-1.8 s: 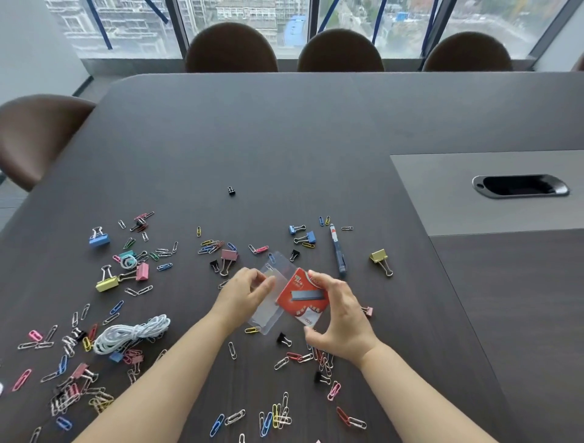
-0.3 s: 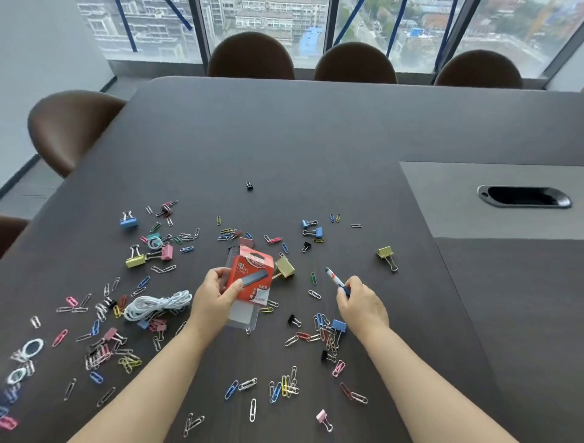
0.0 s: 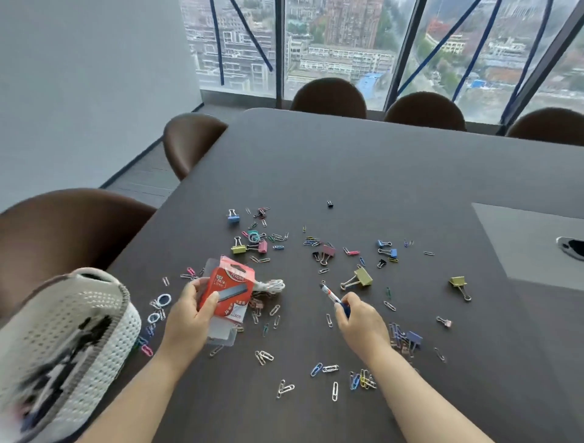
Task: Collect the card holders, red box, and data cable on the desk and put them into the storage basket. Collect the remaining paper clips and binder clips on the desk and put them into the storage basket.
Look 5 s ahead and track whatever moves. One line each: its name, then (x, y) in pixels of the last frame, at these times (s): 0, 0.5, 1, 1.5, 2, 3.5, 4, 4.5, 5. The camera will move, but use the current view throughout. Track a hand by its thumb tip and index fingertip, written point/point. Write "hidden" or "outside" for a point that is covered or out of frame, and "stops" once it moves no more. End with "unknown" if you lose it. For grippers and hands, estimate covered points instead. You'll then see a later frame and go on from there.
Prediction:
red staple box: (228, 289) (53, 366) (125, 329) stops
clear plastic card holders: (219, 320) (84, 391) (121, 366) (121, 366) (121, 366) hidden hidden hidden hidden
blue and white pen: (333, 298) (139, 289) hidden hidden hidden hidden hidden hidden hidden
white woven storage basket: (60, 356) (60, 356) (60, 356) (101, 323) (148, 296) (141, 301) stops
coiled white data cable: (267, 287) (267, 287) (267, 287) (267, 287) (244, 293) (136, 301) stops
bunch of colorful paper clips: hidden hidden hidden hidden hidden (230, 319) (278, 328) (292, 324) (302, 306)
left hand: (217, 289)/(213, 278) (28, 354)/(34, 343) outside (20, 309)/(30, 290) (79, 281)/(83, 268) (227, 341)/(212, 306) (288, 385)/(277, 331) (307, 341)/(294, 302) (316, 311)/(304, 278)
right hand: (338, 302)/(343, 311) (134, 295)/(146, 298) (59, 323)/(49, 310) (170, 293)/(171, 281) (255, 298)/(257, 285) (304, 360)/(333, 332) (335, 355)/(353, 326) (338, 353)/(372, 329) (359, 331)/(404, 313)

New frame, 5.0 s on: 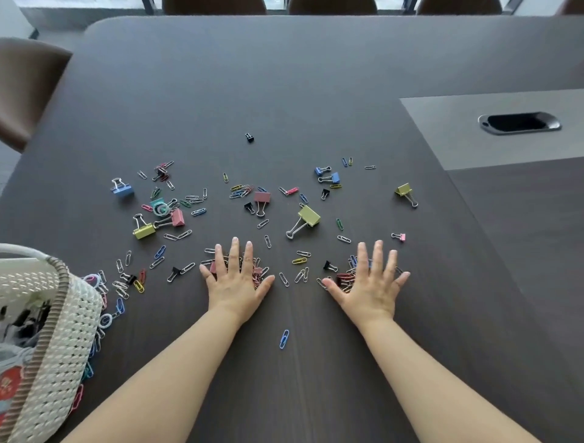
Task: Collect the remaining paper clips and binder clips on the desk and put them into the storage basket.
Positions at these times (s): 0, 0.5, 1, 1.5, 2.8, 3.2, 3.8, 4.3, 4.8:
white woven storage basket: (38, 347) (38, 347) (38, 347) (38, 347) (38, 347) (38, 347) (65, 324) (38, 365) (4, 397)
large yellow binder clip: (308, 216) (308, 216) (308, 216) (313, 234) (254, 240) (81, 260) (38, 271) outside outside
bunch of colorful paper clips: (254, 272) (284, 264) (286, 255) (278, 239) (14, 286) outside hidden hidden hidden
left hand: (271, 273)/(247, 239) (301, 286)/(281, 243) (296, 262)/(280, 221) (279, 242)/(274, 233) (21, 281)/(29, 294) outside outside outside outside
right hand: (324, 279)/(366, 243) (320, 268)/(338, 234) (313, 262)/(327, 216) (304, 235)/(315, 224) (211, 243)/(226, 255) outside/(5, 296) outside outside outside

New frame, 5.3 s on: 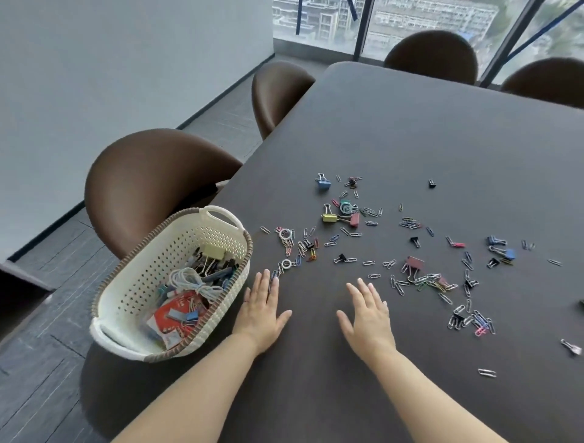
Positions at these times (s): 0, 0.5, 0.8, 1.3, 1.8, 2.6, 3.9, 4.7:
medium yellow binder clip: (329, 217) (329, 217) (339, 212) (355, 195) (355, 195) (354, 229) hidden hidden
medium pink binder clip: (354, 219) (354, 219) (354, 219) (354, 219) (354, 219) (399, 283) hidden (413, 308)
teal binder clip: (346, 207) (346, 207) (346, 207) (346, 205) (380, 237) hidden (397, 270) (421, 273)
bunch of paper clips and binder clips: (297, 247) (303, 242) (333, 238) (326, 253) (326, 253) (339, 261) (362, 254) (359, 261)
left hand: (293, 306)/(272, 275) (313, 246)/(286, 217) (346, 248)/(335, 222) (334, 188)/(334, 172) (341, 191)/(338, 184) (343, 244)/(345, 230) (365, 258)/(361, 254) (370, 259)/(359, 263)
right hand: (340, 307)/(350, 279) (365, 264)/(391, 242) (377, 257)/(388, 252) (345, 204)/(341, 188) (364, 196)/(359, 189) (379, 249)/(369, 238) (391, 264)/(403, 264) (416, 268)/(421, 268)

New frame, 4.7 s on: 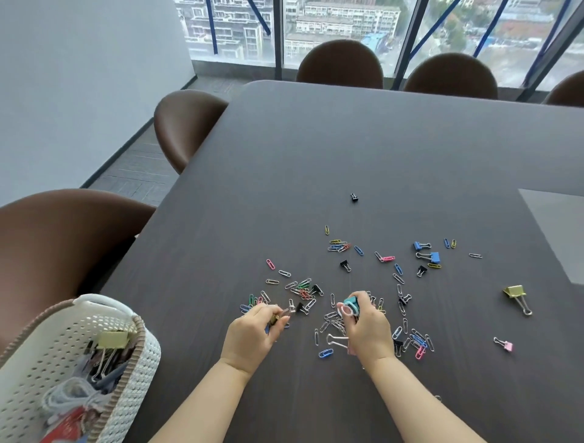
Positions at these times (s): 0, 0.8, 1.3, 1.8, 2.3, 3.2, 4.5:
white woven storage basket: (78, 375) (78, 375) (129, 364) (118, 357) (91, 368) stops
medium pink binder clip: (349, 346) (151, 384) (122, 390) (97, 395) (75, 399) hidden hidden
teal binder clip: (350, 305) (146, 323) (42, 366) hidden hidden hidden hidden
bunch of paper clips and binder clips: (278, 315) (56, 414) hidden hidden hidden hidden hidden
bunch of mixed colorful clips: hidden hidden hidden hidden (266, 316) (338, 296) (379, 298)
left hand: (287, 313)/(280, 315) (63, 403)/(76, 380) outside (46, 409)/(67, 397) (260, 369)/(248, 321) (354, 321)/(340, 279) (388, 303)/(377, 277)
right hand: (343, 303)/(349, 301) (116, 331)/(131, 327) (9, 382)/(24, 352) (154, 350)/(157, 344) (371, 392)/(394, 359) (385, 312)/(401, 293) (443, 290)/(443, 273)

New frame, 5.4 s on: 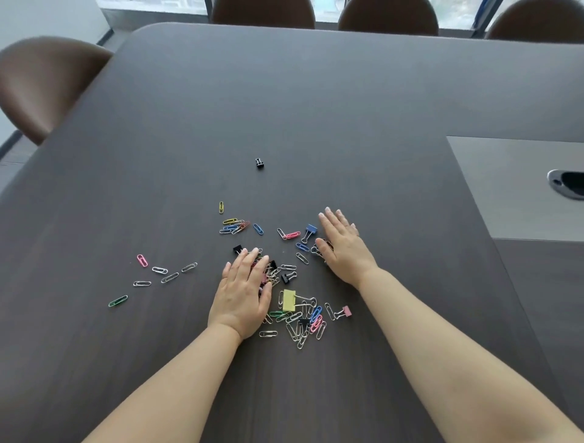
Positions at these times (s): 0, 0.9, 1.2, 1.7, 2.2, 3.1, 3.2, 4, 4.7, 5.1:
large yellow binder clip: (290, 301) (290, 301) (290, 301) (290, 301) (291, 303) (308, 285) (305, 291) outside outside outside
bunch of mixed colorful clips: (272, 279) (258, 283) (260, 290) (251, 321) (253, 297) (239, 296) (237, 299) outside outside outside
left hand: (269, 282)/(266, 252) (266, 190)/(264, 170) (258, 260)/(266, 246) (240, 378)/(221, 313) (257, 319)/(264, 289) (242, 299)/(239, 298) (238, 301)/(233, 303) outside outside outside
right hand: (318, 237)/(320, 213) (310, 221)/(309, 200) (292, 270)/(284, 247) (288, 361)/(318, 287) (276, 313)/(286, 282) (289, 299)/(306, 282) (288, 307)/(304, 283) outside outside outside

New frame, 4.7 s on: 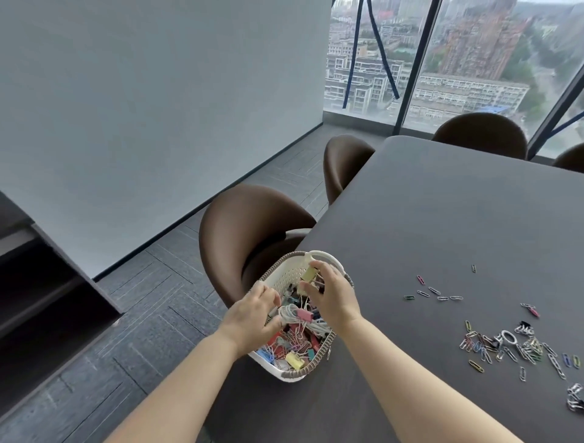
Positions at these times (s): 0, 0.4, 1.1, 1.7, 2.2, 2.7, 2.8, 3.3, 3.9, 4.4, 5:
large yellow binder clip: (310, 273) (312, 281) (314, 295) (314, 295) (314, 295) hidden hidden hidden hidden hidden hidden
left hand: (285, 310)/(278, 300) (273, 308)/(271, 306) (385, 361)/(379, 335) (420, 396)/(396, 354) (476, 389)/(455, 332) (492, 360)/(480, 321) (493, 339)/(476, 298) (471, 316)/(460, 294) (450, 290)/(435, 273) (472, 322)/(477, 313) (506, 345)/(495, 306)
right hand: (300, 282)/(308, 260) (298, 282)/(312, 291) (420, 349)/(423, 323) (478, 407)/(487, 377) (550, 407)/outside (544, 353)/(574, 345) (555, 346)/outside (525, 312)/(535, 299) (473, 273)/(469, 260) (535, 338)/(522, 332) (509, 338)/(509, 320)

